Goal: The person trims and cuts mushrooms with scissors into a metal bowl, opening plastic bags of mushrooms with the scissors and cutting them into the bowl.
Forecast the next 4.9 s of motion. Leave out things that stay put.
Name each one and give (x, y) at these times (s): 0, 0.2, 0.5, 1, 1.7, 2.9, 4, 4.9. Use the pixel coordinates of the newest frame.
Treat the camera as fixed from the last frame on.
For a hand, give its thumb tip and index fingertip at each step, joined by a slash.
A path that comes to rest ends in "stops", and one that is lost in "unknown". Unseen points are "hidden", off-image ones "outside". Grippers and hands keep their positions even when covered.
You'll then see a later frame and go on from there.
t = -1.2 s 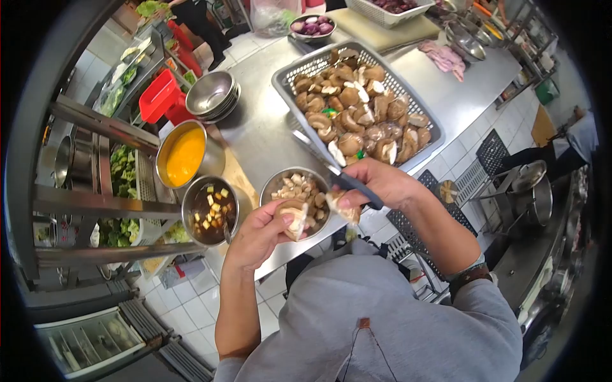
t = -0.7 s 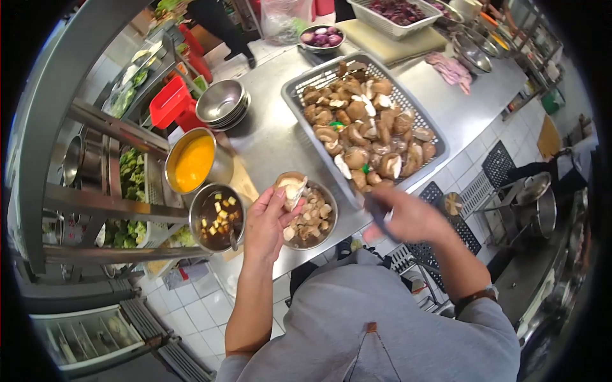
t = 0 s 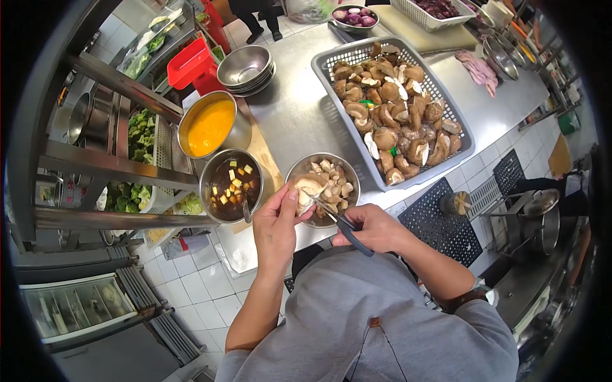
scissors with dark handles: (337, 219) (349, 223) (374, 176) (455, 93) (465, 136) (463, 124) (414, 124) (370, 217)
shiitake mushroom half: (306, 192) (305, 195) (354, 203) hidden hidden hidden hidden hidden
clear plastic bag of mushrooms with green label: hidden hidden hidden hidden (383, 115) (394, 87) (371, 132) (377, 142)
left hand: (295, 191)/(298, 182) (290, 192)/(294, 183) (340, 194)/(344, 189) (400, 113)/(397, 110) (404, 153)/(399, 125) (372, 87)/(362, 64) (322, 162)/(309, 131) (342, 152)/(343, 167)
right hand: (334, 242)/(351, 237) (348, 243)/(367, 242) (365, 199)/(363, 185) (445, 105)/(442, 114) (454, 137)/(454, 141) (452, 133)/(454, 138) (397, 163)/(395, 133) (372, 238)/(359, 232)

